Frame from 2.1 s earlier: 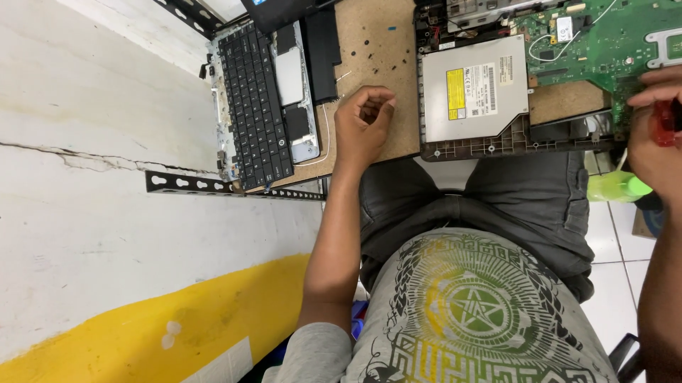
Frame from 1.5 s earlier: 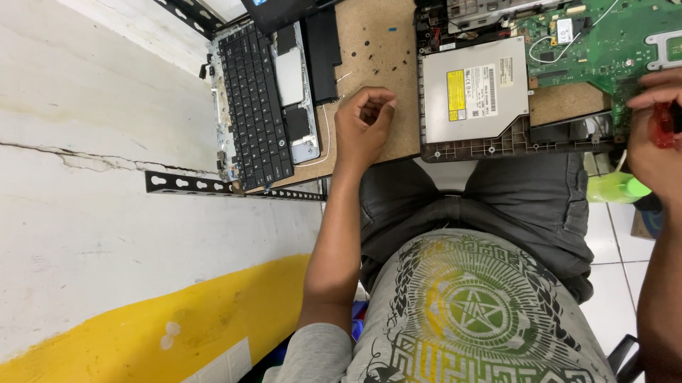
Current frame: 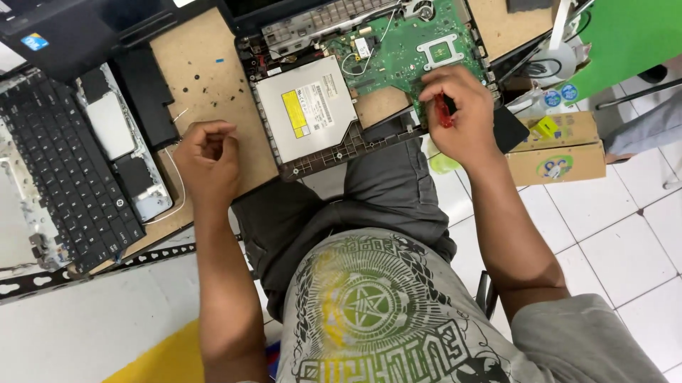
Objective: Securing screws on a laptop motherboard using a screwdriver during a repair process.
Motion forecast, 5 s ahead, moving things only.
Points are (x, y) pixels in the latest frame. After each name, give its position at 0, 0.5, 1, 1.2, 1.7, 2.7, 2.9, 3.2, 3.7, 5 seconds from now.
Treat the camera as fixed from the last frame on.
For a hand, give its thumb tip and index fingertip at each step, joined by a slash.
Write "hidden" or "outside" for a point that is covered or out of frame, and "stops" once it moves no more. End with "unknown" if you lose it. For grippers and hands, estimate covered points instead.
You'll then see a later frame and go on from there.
red-handled screwdriver: (442, 111) (443, 108) (443, 108) (444, 108) (443, 108) (442, 107) (441, 107) (441, 107) (442, 108) (387, 34)
left hand: (228, 131)/(236, 127) (187, 132)/(192, 128) (185, 128)/(192, 127) (186, 128)/(192, 127) (191, 131)/(197, 129) (197, 129)/(198, 129) (197, 135)/(199, 127) (199, 135)/(200, 126) (215, 130)/(217, 112) (346, 53)/(340, 57)
right hand: (435, 100)/(422, 101) (435, 97)/(420, 98) (432, 96)/(422, 97) (432, 95)/(421, 96) (432, 94)/(420, 96) (431, 94)/(420, 95) (431, 95)/(420, 96) (431, 95)/(420, 96) (431, 94)/(419, 96) (363, 30)/(352, 19)

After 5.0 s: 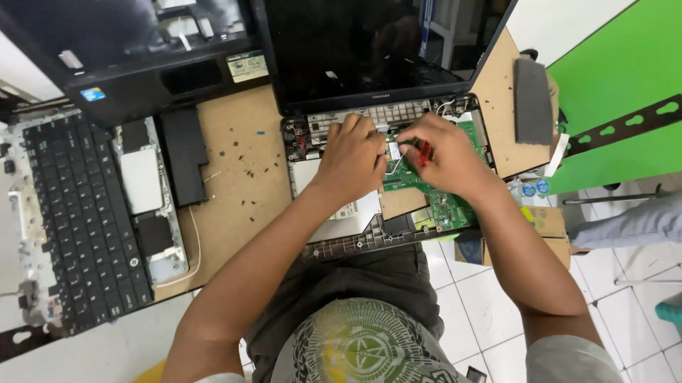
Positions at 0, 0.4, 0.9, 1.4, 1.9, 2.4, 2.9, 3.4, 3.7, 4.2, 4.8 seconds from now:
red-handled screwdriver: (424, 154) (426, 151) (418, 152) (414, 149) (413, 151) (415, 152) (414, 153) (413, 152) (411, 153) (410, 153) (453, 141)
left hand: (381, 155)/(374, 157) (385, 157)/(383, 149) (382, 153)/(376, 159) (381, 150)/(375, 158) (379, 147)/(383, 156) (381, 149)/(381, 147) (378, 151)/(380, 144) (375, 161)/(385, 135) (374, 161)/(385, 133) (374, 156)/(380, 136) (357, 139)/(358, 139)
right hand: (403, 146)/(395, 136) (404, 147)/(396, 136) (396, 148)/(390, 138) (393, 149)/(392, 142) (395, 152)/(395, 144) (397, 150)/(397, 144) (395, 152)/(399, 144) (395, 152)/(398, 145) (397, 153)/(399, 148) (398, 154)/(399, 148) (429, 128)/(426, 120)

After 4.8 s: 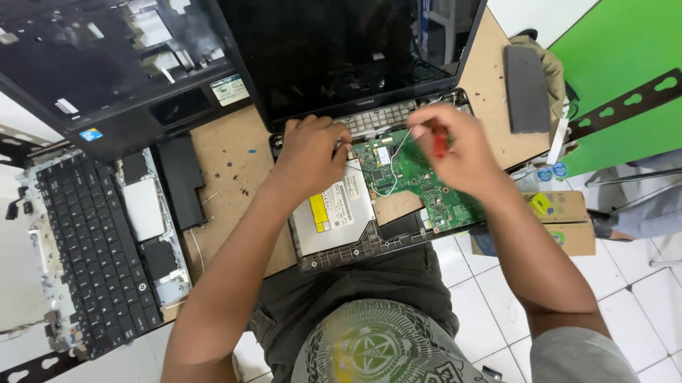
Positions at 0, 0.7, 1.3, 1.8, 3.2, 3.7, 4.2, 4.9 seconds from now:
red-handled screwdriver: (439, 144) (407, 138) (407, 133) (409, 134) (403, 131) (406, 128) stops
left hand: (345, 150)/(346, 149) (369, 156)/(369, 147) (375, 137)/(372, 135) (375, 138)/(373, 136) (375, 138)/(371, 142) stops
right hand: (413, 132)/(409, 125) (398, 136)/(398, 132) (400, 130)/(398, 134) (404, 131)/(399, 135) (409, 135)/(407, 128) (407, 131)/(408, 123) (399, 133)/(403, 124) (402, 132)/(402, 124)

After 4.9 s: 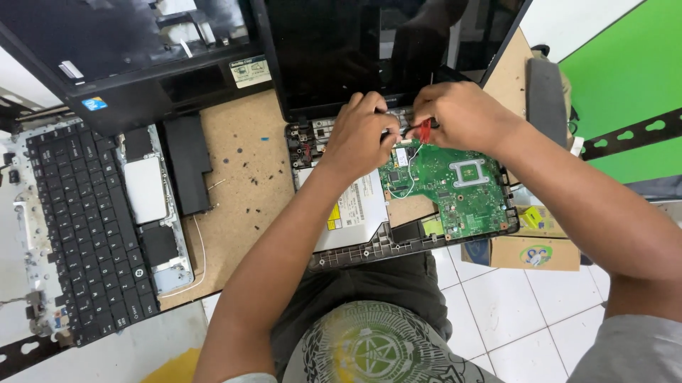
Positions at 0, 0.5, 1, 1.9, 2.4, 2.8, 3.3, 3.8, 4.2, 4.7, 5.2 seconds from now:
red-handled screwdriver: (425, 131) (425, 131) (433, 135) (427, 141) (425, 142) (426, 140) (427, 135) (428, 133) (430, 128) (523, 111) (525, 132)
left hand: (393, 138)/(388, 143) (395, 138)/(387, 142) (394, 135)/(390, 142) (397, 136)/(387, 139) (396, 135)/(384, 139) (397, 136)/(387, 138) (397, 124)/(390, 131) (390, 117)/(382, 122) (389, 121)/(379, 125) (387, 121)/(378, 128) (384, 135)/(376, 140)
right hand: (420, 135)/(420, 128) (422, 135)/(421, 130) (415, 135)/(420, 132) (426, 136)/(418, 139) (426, 139)/(418, 140) (421, 138)/(417, 137) (418, 134)/(420, 135) (418, 132)/(422, 131) (420, 132)/(423, 133) (496, 90)/(481, 93) (499, 116)/(494, 116)

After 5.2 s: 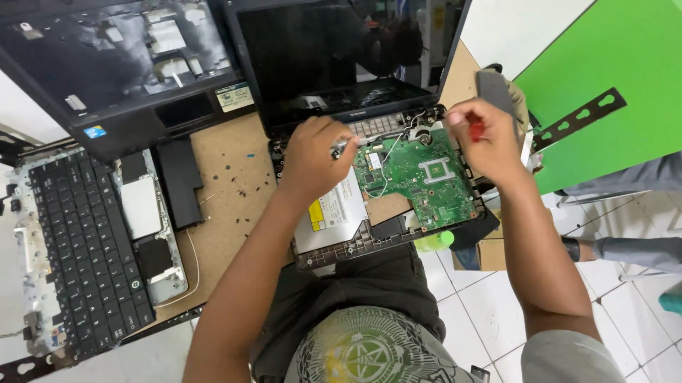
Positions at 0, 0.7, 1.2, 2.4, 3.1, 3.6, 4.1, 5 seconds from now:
red-handled screwdriver: (475, 127) (421, 136) (416, 132) (413, 134) (414, 131) (414, 133) (421, 132) (420, 137)
left hand: (355, 138)/(349, 143) (396, 143)/(389, 119) (397, 141)/(388, 118) (396, 141)/(388, 121) (396, 140)/(389, 123) (395, 141)/(388, 125) (397, 139)/(387, 123) (395, 137)/(384, 133)
right hand: (452, 115)/(448, 116) (412, 133)/(410, 127) (414, 135)/(405, 128) (421, 131)/(406, 127) (406, 132)/(408, 128) (410, 132)/(405, 128) (410, 135)/(407, 127) (405, 134)/(408, 131)

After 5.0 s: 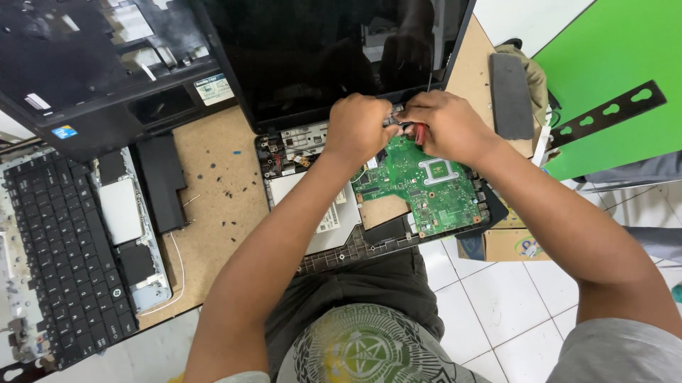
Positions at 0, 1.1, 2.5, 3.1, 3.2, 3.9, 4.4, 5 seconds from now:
red-handled screwdriver: (420, 133) (418, 135) (422, 147) (396, 157) (409, 153) (366, 158) (369, 157) (362, 163)
left hand: (392, 131)/(380, 127) (393, 131)/(389, 121) (315, 139)/(324, 132) (317, 157)/(324, 150) (316, 158)/(323, 152) (318, 163)/(321, 154) (321, 158)/(317, 158) (320, 159)/(311, 165)
right hand: (404, 129)/(407, 126) (416, 130)/(407, 126) (404, 145)/(405, 158) (376, 149)/(364, 144) (382, 143)/(370, 135) (347, 155)/(339, 150) stops

